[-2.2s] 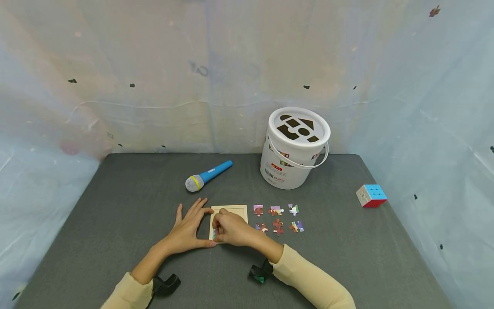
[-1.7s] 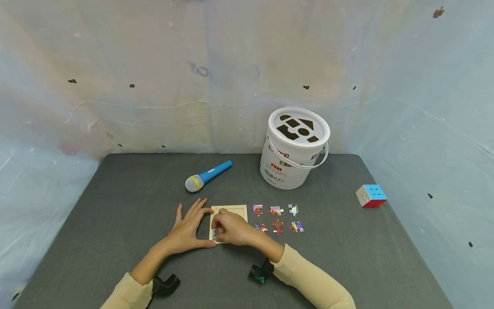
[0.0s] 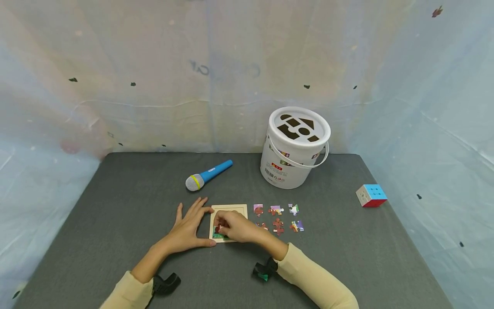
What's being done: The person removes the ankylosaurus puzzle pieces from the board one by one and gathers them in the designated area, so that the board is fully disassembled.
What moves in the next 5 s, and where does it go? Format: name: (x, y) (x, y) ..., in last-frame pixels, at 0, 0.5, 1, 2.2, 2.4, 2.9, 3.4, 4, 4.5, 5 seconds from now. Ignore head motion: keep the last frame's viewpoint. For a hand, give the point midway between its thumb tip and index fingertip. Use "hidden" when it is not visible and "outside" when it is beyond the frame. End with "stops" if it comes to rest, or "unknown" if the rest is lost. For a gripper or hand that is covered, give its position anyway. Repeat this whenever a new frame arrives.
green, brown and pink corner puzzle piece: (218, 233) (218, 229) (223, 225) (261, 242) (261, 244) (262, 247) stops
right hand: (213, 230) (213, 227) (218, 223) (257, 239) (256, 243) (257, 244) (257, 245) (258, 247) (256, 247) (223, 232)

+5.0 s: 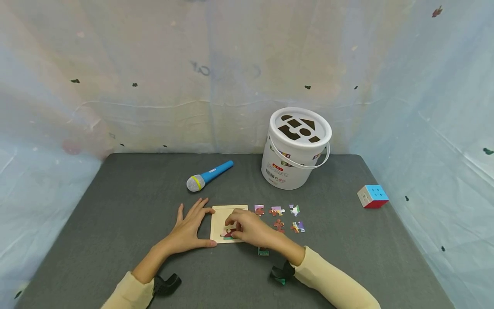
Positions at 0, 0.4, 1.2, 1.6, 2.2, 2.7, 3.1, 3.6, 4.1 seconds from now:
brown and green edge puzzle piece: (228, 234) (227, 235) (227, 235) (225, 238) (224, 239) (224, 237) (227, 234) (229, 231) (229, 223)
right hand: (224, 232) (221, 234) (221, 234) (222, 239) (222, 240) (221, 237) (222, 235) (224, 231) (224, 221)

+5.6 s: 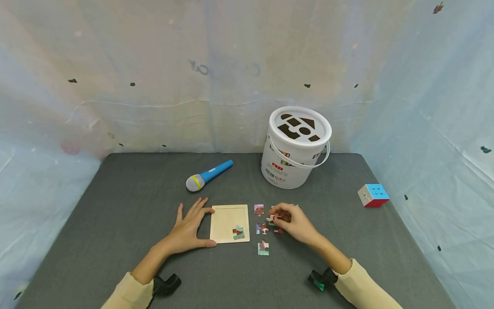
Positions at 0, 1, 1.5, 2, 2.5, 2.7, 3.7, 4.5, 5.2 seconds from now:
brown and green edge puzzle piece: (275, 220) (281, 246) stops
right hand: (268, 219) (277, 246) (276, 247) (276, 248) (272, 245) (257, 236) (228, 233) stops

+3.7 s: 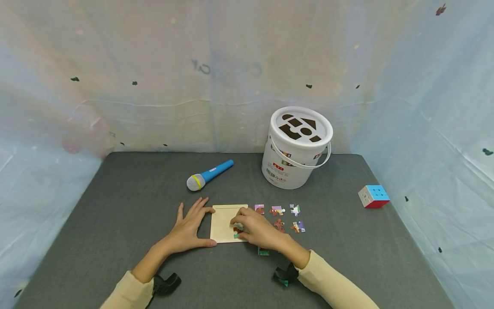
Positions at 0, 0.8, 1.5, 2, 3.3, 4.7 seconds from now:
teal and brown corner puzzle piece: (239, 232) (239, 232) (238, 233) (262, 225) (304, 245) (303, 245)
right hand: (229, 233) (231, 233) (232, 232) (258, 222) (300, 241) (297, 231)

